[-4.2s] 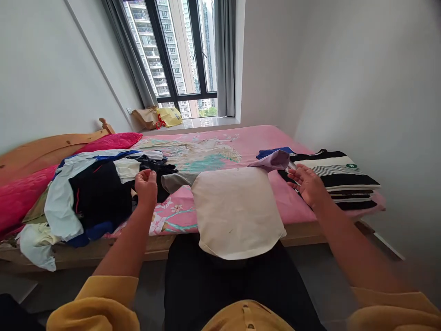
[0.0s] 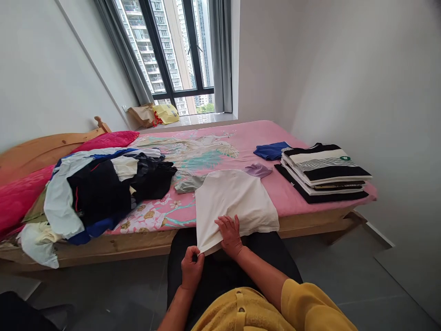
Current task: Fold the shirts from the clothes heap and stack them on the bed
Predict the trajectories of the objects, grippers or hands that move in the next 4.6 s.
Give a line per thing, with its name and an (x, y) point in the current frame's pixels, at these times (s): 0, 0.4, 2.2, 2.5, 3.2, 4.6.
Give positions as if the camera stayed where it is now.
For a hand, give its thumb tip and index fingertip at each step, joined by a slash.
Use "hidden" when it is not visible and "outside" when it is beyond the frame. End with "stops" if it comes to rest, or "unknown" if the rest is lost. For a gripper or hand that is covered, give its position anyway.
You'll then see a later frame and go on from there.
cream T-shirt with green and purple sleeves: (232, 200) (230, 202) (225, 198) (223, 176) (238, 211) (223, 212)
left hand: (200, 252)/(198, 253) (196, 248)/(194, 244) (181, 230)/(179, 225) (147, 184)/(145, 171) (120, 109)/(129, 107) (169, 233)/(165, 228)
right hand: (221, 234)/(215, 222) (278, 217)/(275, 210) (289, 194)/(286, 191) (319, 139)/(310, 131) (360, 52)/(335, 67) (261, 263)/(255, 259)

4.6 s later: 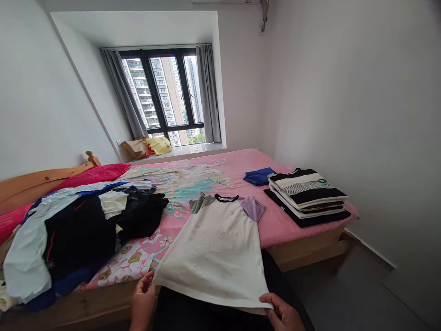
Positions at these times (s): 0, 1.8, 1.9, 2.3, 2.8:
cream T-shirt with green and purple sleeves: (220, 246) (240, 268) (239, 249) (216, 210) (219, 213)
left hand: (162, 278)/(157, 272) (147, 230)/(149, 231) (164, 199)/(164, 204) (172, 223)/(171, 222) (183, 243)/(182, 246)

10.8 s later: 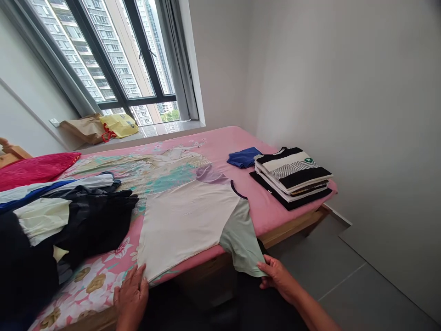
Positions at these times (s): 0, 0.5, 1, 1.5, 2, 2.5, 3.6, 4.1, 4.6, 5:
cream T-shirt with green and purple sleeves: (192, 222) (191, 227) (192, 225) (194, 222) (200, 215) (194, 220) (193, 223) (189, 221) (187, 207) (188, 208)
left hand: (142, 276)/(144, 264) (190, 285)/(187, 278) (236, 255)/(239, 254) (232, 239)/(230, 249) (246, 210)/(247, 201) (249, 223)/(248, 207) (141, 294)/(143, 279) (135, 281)/(139, 275) (145, 232)/(143, 233) (144, 244)/(140, 247)
right hand: (257, 261)/(257, 266) (264, 263)/(266, 270) (263, 259)/(266, 266) (252, 217)/(253, 222) (254, 216)/(255, 223) (238, 207)/(234, 204) (256, 253)/(258, 251) (248, 226)/(250, 234) (239, 192)/(241, 196) (238, 205)/(242, 206)

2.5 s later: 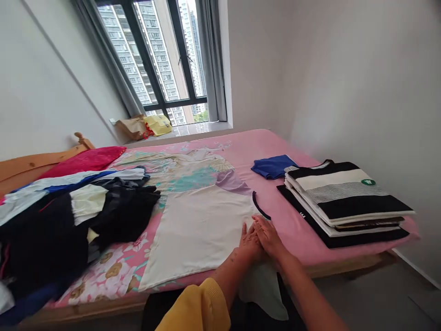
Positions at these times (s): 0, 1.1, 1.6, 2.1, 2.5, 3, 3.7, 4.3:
cream T-shirt with green and purple sleeves: (207, 230) (206, 233) (201, 231) (202, 214) (202, 215) (204, 216) (202, 217) (203, 223)
left hand: (270, 249)/(270, 228) (147, 295)/(151, 280) (143, 282)/(147, 275) (159, 232)/(159, 231) (157, 244)/(154, 244) (159, 243)/(168, 228) (158, 246)/(149, 249) (154, 259)/(149, 264)
right hand: (257, 227)/(253, 221) (275, 292)/(278, 287) (268, 257)/(269, 267) (261, 208)/(263, 212) (258, 223)/(263, 225) (258, 227)/(262, 228) (258, 228)/(262, 229) (267, 233)/(273, 237)

